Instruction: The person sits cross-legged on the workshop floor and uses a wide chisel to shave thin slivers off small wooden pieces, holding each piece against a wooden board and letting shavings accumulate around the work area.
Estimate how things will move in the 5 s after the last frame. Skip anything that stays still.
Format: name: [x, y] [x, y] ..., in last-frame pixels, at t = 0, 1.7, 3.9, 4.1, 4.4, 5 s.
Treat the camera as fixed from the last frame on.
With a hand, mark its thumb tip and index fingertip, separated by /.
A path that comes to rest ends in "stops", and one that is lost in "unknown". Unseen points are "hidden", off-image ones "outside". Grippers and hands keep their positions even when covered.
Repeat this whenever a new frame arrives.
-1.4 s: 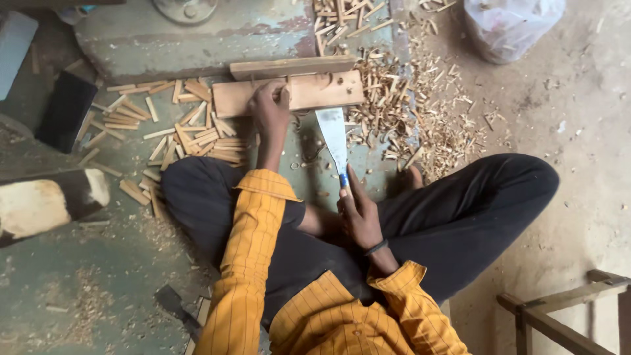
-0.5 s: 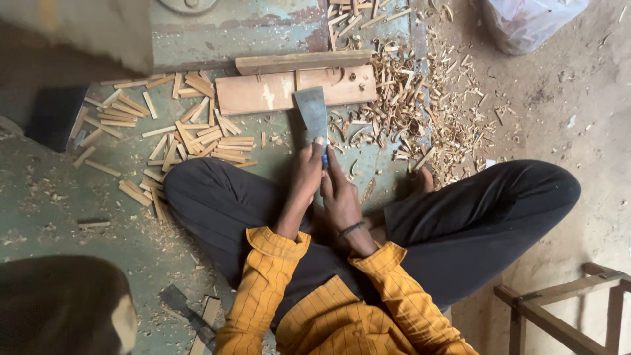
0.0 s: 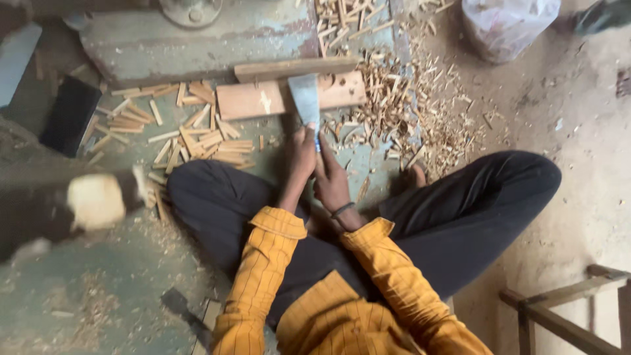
wide chisel with blue collar: [310, 115] outside [462, 176] [467, 175] [474, 173] [345, 137]
left hand: [312, 125]/[315, 136] [273, 93]/[281, 77] unknown
right hand: [316, 160]/[326, 133] [526, 269]/[600, 272] [449, 221]/[453, 215] [456, 220]/[458, 215] [459, 211]/[460, 212] [353, 174]/[350, 167]

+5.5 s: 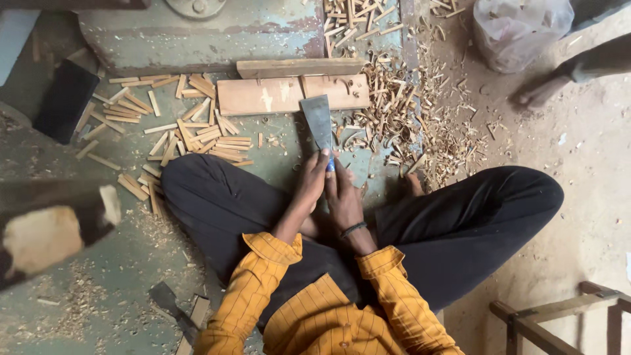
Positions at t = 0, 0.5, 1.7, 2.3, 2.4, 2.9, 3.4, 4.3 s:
wide chisel with blue collar: [322, 136] [315, 114] [509, 195] [507, 191] [506, 190] [503, 186] stops
small thin wooden stick: [302, 87] hidden hidden [365, 151] [350, 160] hidden hidden hidden
small thin wooden stick: hidden hidden hidden hidden hidden hidden [209, 105] [272, 118]
left hand: [325, 151]/[337, 156] [316, 119]/[329, 134] [294, 88]/[291, 80] [362, 154]/[364, 145] [346, 164]/[346, 157] [257, 128]/[257, 122] [216, 113]/[209, 109] [260, 112]/[254, 105]
right hand: [330, 172]/[336, 156] [315, 150]/[327, 130] [492, 242]/[491, 218] [493, 239]/[483, 217] [492, 237]/[483, 217] [485, 229]/[478, 213] stops

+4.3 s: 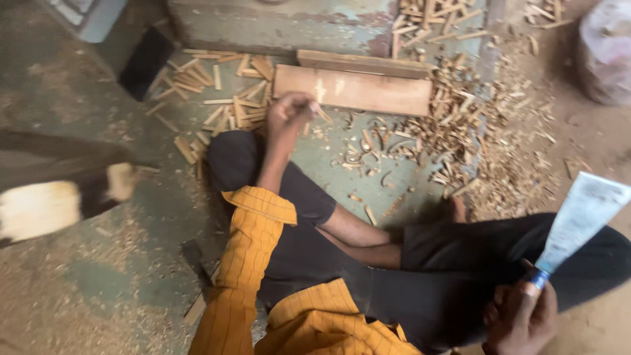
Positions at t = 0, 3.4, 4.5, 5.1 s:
wide chisel with blue collar: [562, 240] hidden outside outside
small thin wooden stick: [321, 113] hidden [362, 62] hidden
left hand: [310, 106]/[307, 98] [400, 210]/[399, 195] [367, 70]/[358, 64] [352, 77]/[354, 68]
right hand: [532, 284]/[526, 266] [577, 150]/[551, 154] [596, 174]/[570, 174] [586, 170]/[565, 172]

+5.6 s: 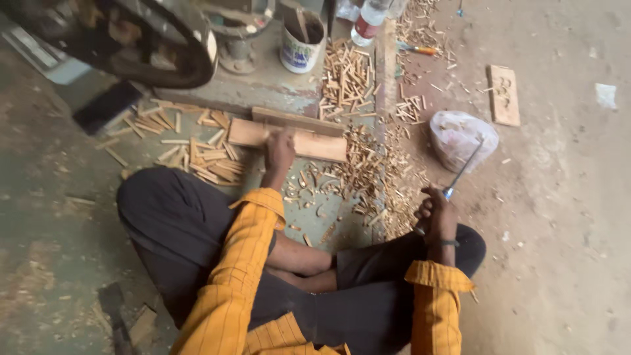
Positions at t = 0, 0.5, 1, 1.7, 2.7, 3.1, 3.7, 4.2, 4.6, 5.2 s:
wide chisel with blue collar: [460, 174] [419, 179] [310, 173] [302, 174] [305, 160] [307, 163] [301, 173] [302, 157] [307, 159] [343, 192]
left hand: [291, 136]/[292, 132] [302, 138]/[299, 127] [307, 185]/[316, 190] [302, 186]/[310, 194] [304, 170]/[309, 181] [308, 172]/[313, 184] [302, 182]/[308, 194] [302, 165]/[304, 178] [307, 162]/[306, 177] [292, 140]/[298, 136]
right hand: [433, 187]/[424, 192] [390, 208]/[399, 194] [308, 205]/[317, 187] [303, 203]/[311, 184] [298, 189]/[313, 167] [299, 197]/[316, 174] [296, 207]/[310, 184] [295, 181]/[309, 160] [303, 180]/[316, 162] [338, 219]/[333, 215]

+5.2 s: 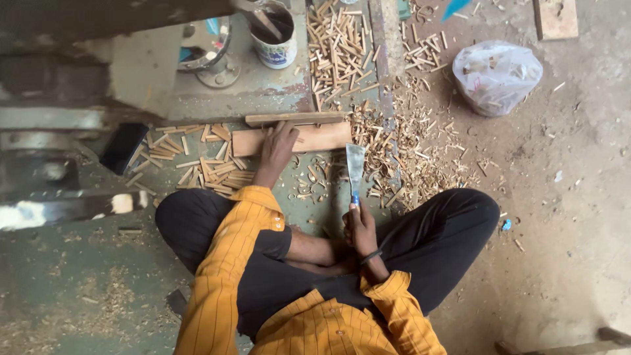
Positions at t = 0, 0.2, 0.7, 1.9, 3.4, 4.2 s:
wide chisel with blue collar: [355, 177] [350, 179] [335, 182] [327, 174] [316, 157] [380, 187]
small thin wooden stick: hidden hidden [298, 134] [301, 134] hidden [297, 150]
left hand: [293, 136]/[297, 132] [295, 138]/[294, 133] [301, 131]/[298, 134] [297, 146]/[298, 145] [317, 160]/[324, 172] [298, 153]/[298, 156]
right hand: [353, 207]/[349, 201] [348, 209]/[348, 198] [338, 212]/[340, 199] [330, 208]/[340, 184] [316, 188]/[324, 163] [378, 228]/[383, 206]

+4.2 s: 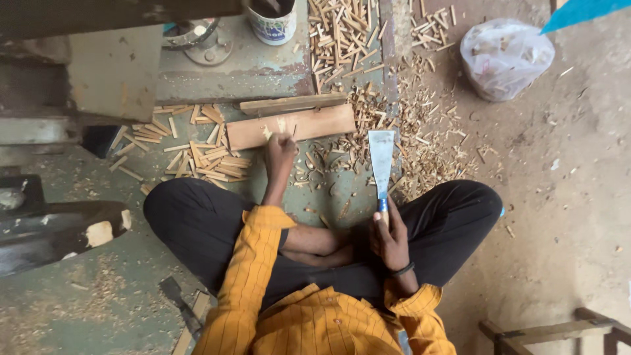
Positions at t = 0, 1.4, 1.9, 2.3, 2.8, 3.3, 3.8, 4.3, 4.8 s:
wide chisel with blue collar: [382, 175] [384, 172] [387, 170] [390, 169] [395, 168] [398, 170] [393, 171] [393, 169] [328, 167]
small thin wooden stick: [294, 132] [302, 154] hidden hidden hidden hidden hidden hidden hidden
small thin wooden stick: hidden hidden hidden hidden hidden hidden [274, 121] [295, 114] [295, 118]
left hand: [296, 135]/[295, 138] [300, 159]/[301, 152] [334, 109]/[331, 94] [226, 100]/[227, 96] [194, 107]/[197, 104] [203, 115]/[205, 112] [276, 125]/[273, 120] [299, 113]/[295, 115] [310, 151]/[319, 162]
right hand: [377, 217]/[383, 193] [379, 213]/[385, 190] [379, 211]/[386, 188] [381, 210]/[387, 187] [388, 208]/[390, 186] [390, 210]/[397, 186] [386, 210]/[391, 187] [384, 210]/[392, 185] [328, 199]/[340, 176]

